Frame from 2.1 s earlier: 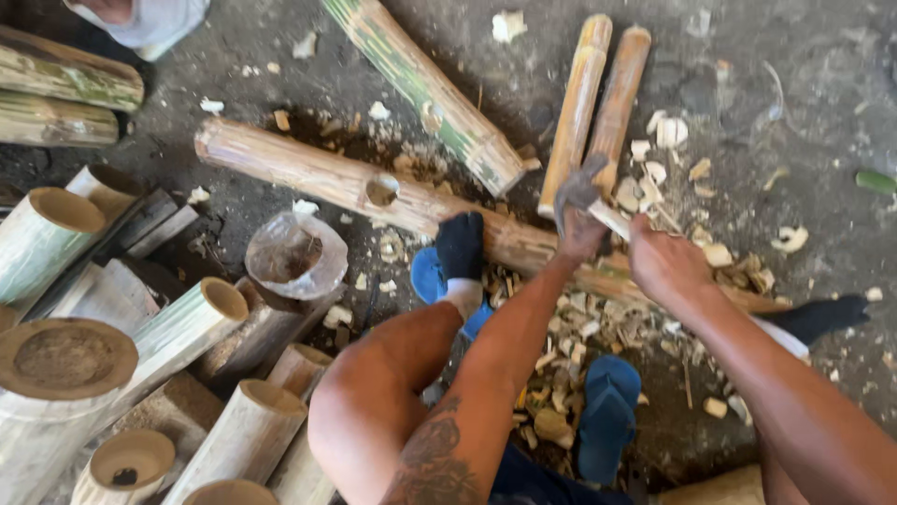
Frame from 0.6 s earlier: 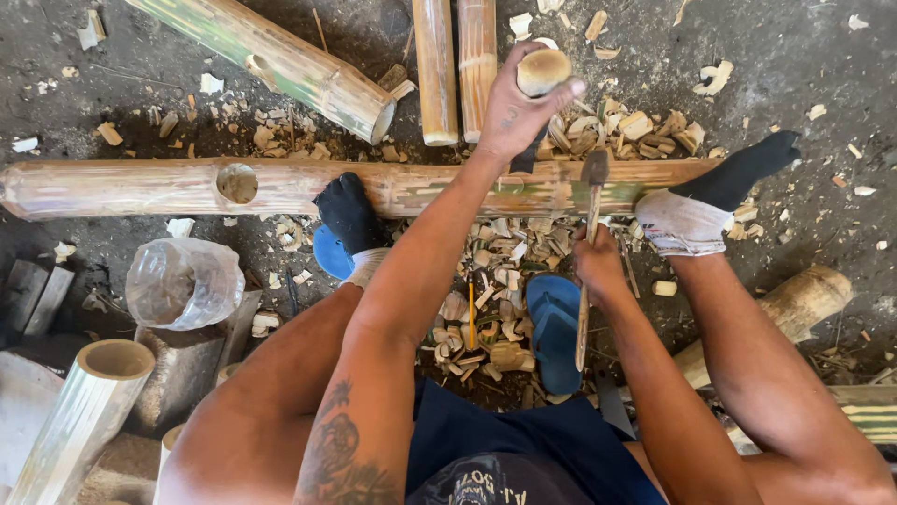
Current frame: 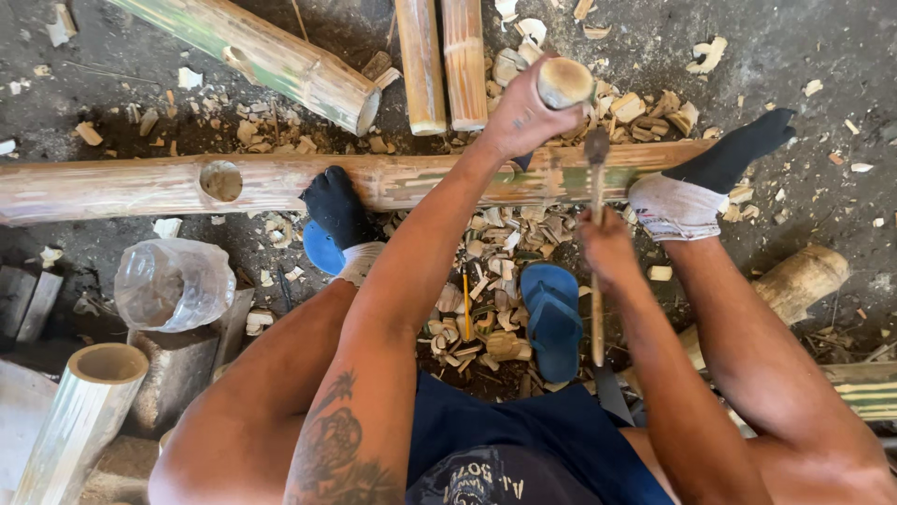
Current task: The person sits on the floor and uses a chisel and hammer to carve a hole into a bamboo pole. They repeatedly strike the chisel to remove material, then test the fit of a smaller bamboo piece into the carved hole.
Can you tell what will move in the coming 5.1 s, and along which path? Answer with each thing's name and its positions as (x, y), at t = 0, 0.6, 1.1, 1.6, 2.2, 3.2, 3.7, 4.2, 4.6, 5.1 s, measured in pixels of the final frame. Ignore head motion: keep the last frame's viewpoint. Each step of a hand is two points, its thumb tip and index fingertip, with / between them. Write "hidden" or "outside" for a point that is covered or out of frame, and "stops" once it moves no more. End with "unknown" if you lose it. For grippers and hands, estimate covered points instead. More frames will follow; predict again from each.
claw hammer with wooden handle: (597, 210) (682, 164) (673, 168) (659, 185) (643, 181) (599, 230) (601, 233) (595, 126) (430, 175) (434, 211)
chisel with wooden handle: (549, 104) (593, 134) (600, 131) (598, 142) (588, 146) (424, 166) (424, 168) (437, 158) (449, 168) (453, 188)
left hand: (591, 119)/(584, 73) (606, 158)/(620, 90) (615, 156)/(624, 123) (605, 168)/(617, 114) (593, 172)/(604, 131) (429, 145)/(413, 136) (429, 148)/(413, 138) (458, 134)/(439, 127) (470, 147)/(437, 130) (452, 153)/(449, 144)
right hand: (579, 227)/(579, 220) (681, 213)/(691, 200) (668, 220)/(673, 212) (654, 210)/(659, 198) (633, 219)/(636, 210) (581, 250)/(585, 242) (584, 254)/(587, 247) (595, 169)/(588, 140) (478, 195)/(464, 154) (475, 213)/(464, 172)

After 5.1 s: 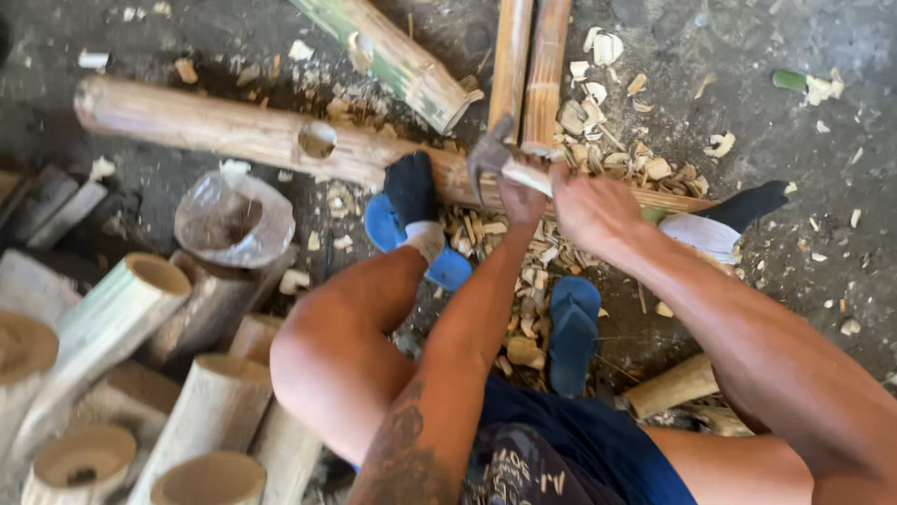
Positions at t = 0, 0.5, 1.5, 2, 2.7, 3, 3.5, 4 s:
claw hammer with wooden handle: (531, 178) (549, 172) (603, 146) (590, 149) (582, 217) (598, 219) (628, 226) (735, 218)
chisel with wooden handle: (516, 185) (522, 179) (516, 150) (512, 116) (529, 155) (545, 127) (597, 110) (627, 134)
left hand: (525, 153)/(522, 146) (541, 150)/(540, 139) (525, 135)/(514, 129) (513, 88)/(513, 93) (534, 140)/(512, 123) (545, 99)/(521, 90) (633, 114)/(617, 80) (651, 150)/(655, 100)
right hand: (571, 184)/(564, 151) (584, 177)/(580, 143) (602, 165)/(614, 160) (583, 168)/(594, 154) (574, 229)/(576, 217) (591, 223)/(590, 222) (612, 229)/(614, 232) (705, 229)/(711, 229)

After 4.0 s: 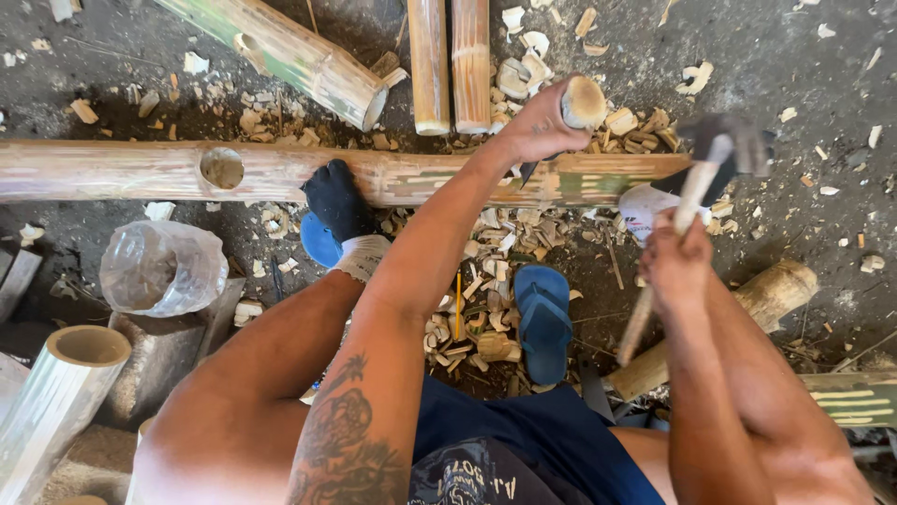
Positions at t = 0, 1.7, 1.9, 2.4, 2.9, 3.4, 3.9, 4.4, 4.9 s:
claw hammer with wooden handle: (690, 205) (838, 211) (615, 207) (599, 220) (598, 231) (605, 211) (601, 211) (671, 112) (754, 101)
chisel with wooden handle: (561, 123) (571, 174) (557, 165) (549, 175) (550, 181) (451, 126) (507, 122) (512, 106) (509, 118)
left hand: (589, 139)/(586, 78) (587, 200)/(602, 141) (582, 193)/(597, 148) (569, 202)/(587, 157) (569, 212)/(579, 161) (483, 113)/(466, 105) (533, 104)/(523, 77) (542, 95)/(539, 67) (532, 116)/(533, 92)
right hand: (660, 221)/(665, 220) (782, 212)/(779, 207) (646, 213)/(653, 211) (592, 236)/(604, 223) (594, 248)/(605, 235) (591, 237)/(597, 228) (590, 230)/(591, 223) (655, 136)/(662, 114) (675, 95)/(691, 50)

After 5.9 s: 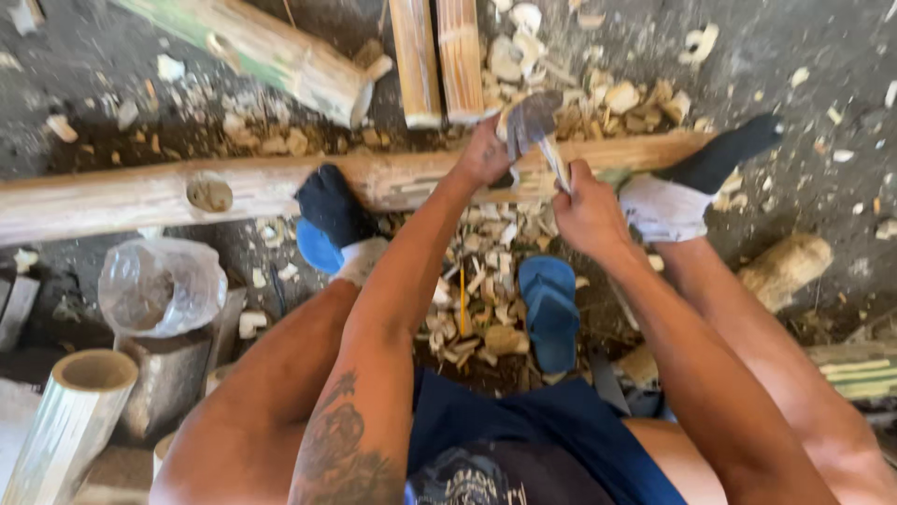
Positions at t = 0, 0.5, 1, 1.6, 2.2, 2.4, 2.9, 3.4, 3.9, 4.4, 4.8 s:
claw hammer with wooden handle: (559, 168) (587, 171) (646, 175) (604, 131) (567, 187) (596, 189) (642, 177) (572, 168) (550, 180) (557, 184) (610, 187)
chisel with wooden handle: (502, 143) (512, 137) (514, 108) (515, 131) (518, 160) (543, 177) (517, 134) (505, 153) (503, 166) (508, 166) (515, 172)
left hand: (533, 147)/(535, 123) (555, 153)/(551, 135) (548, 103)/(542, 80) (543, 124)/(544, 87) (543, 173)/(545, 134) (562, 189)/(563, 154) (559, 130)/(540, 98) (543, 146)/(521, 107) (539, 168)/(509, 132) (547, 161)/(530, 122) (556, 173)/(535, 131)
right hand: (568, 191)/(573, 176) (588, 195)/(589, 180) (635, 202)/(637, 192) (629, 171)/(636, 139) (574, 226)/(586, 206) (597, 219)/(608, 203) (630, 201)/(632, 191) (591, 197)/(599, 174) (578, 216)/(582, 190) (568, 219)/(581, 195) (606, 211)/(614, 193)

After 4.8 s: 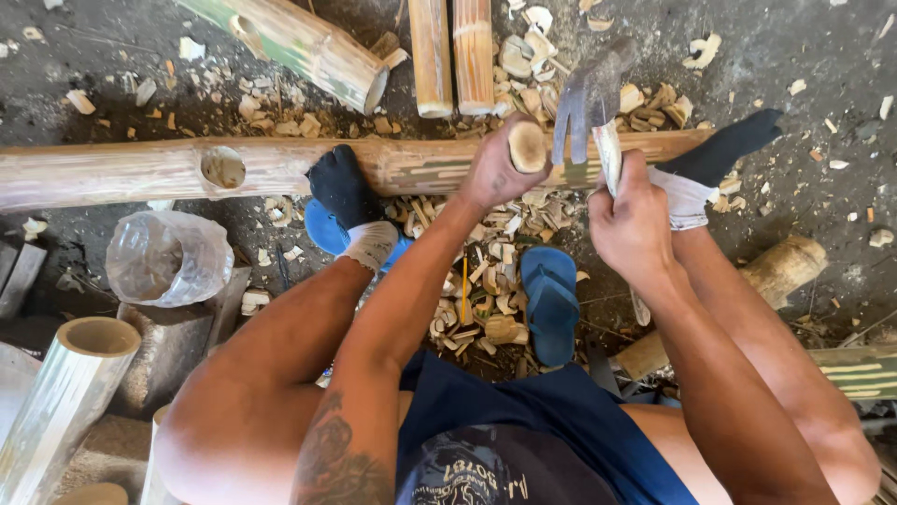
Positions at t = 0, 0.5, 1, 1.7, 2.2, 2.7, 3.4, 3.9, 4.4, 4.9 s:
claw hammer with wooden handle: (610, 160) (627, 127) (520, 83) (547, 133) (508, 173) (549, 183) (565, 184) stops
chisel with wooden handle: (519, 151) (477, 125) (478, 147) (474, 152) (464, 167) (461, 156) (467, 143) (463, 137) (520, 170) (473, 105)
left hand: (558, 152)/(539, 112) (508, 113)/(478, 94) (508, 143)/(496, 136) (504, 144)/(485, 124) (493, 157)/(474, 139) (486, 147)/(462, 134) (487, 141)/(473, 132) (487, 142)/(477, 127) (525, 187)/(542, 146) (498, 97)/(470, 47)
right hand: (605, 183)/(614, 166) (619, 159)/(631, 146) (560, 142)/(566, 115) (538, 158)/(550, 131) (520, 200)/(523, 190) (541, 192)/(542, 189) (549, 193)/(551, 187) (549, 192)/(548, 189) stops

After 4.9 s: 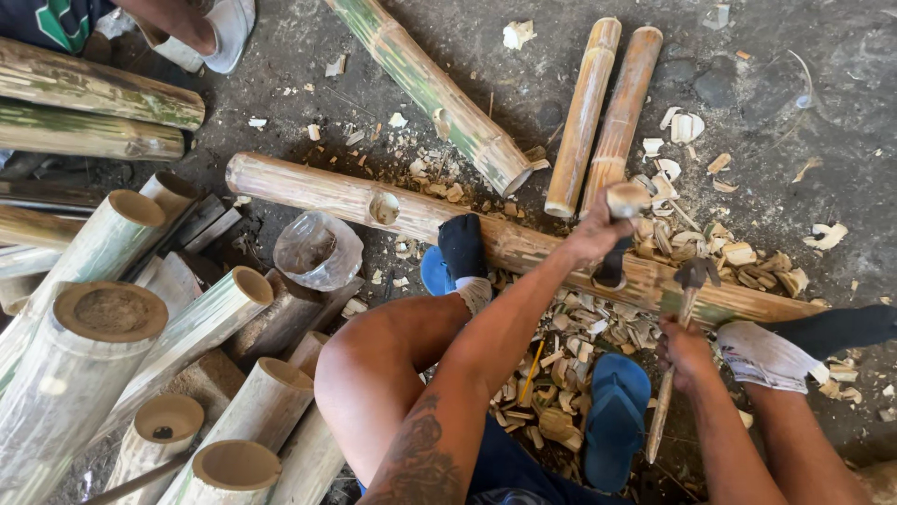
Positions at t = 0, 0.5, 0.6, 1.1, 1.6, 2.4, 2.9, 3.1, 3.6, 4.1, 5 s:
claw hammer with wooden handle: (683, 323) (696, 327) (697, 328) (747, 248) (698, 204) (720, 208) (738, 194) (675, 280) (746, 292) (743, 277) (762, 282)
chisel with wooden handle: (618, 229) (627, 210) (627, 210) (640, 214) (646, 232) (639, 235) (641, 246) (637, 269) (630, 243) (642, 261) (636, 287)
left hand: (644, 229)/(631, 186) (653, 193)/(633, 173) (655, 195)/(636, 175) (662, 209)/(648, 191) (677, 237)/(660, 214) (674, 242)/(654, 215) (670, 248)/(654, 225) (666, 272)/(655, 241) (654, 232)/(642, 212) (678, 265)/(664, 241) (670, 283)/(670, 262)
right hand: (662, 323)/(663, 323) (676, 327)/(679, 329) (675, 327)/(678, 330) (733, 279)/(738, 265) (723, 248)/(737, 226) (722, 246)/(736, 219) (724, 230)/(743, 207) (695, 303)/(708, 290) (740, 319)/(744, 308) (740, 310)/(753, 292) (751, 313)/(768, 299)

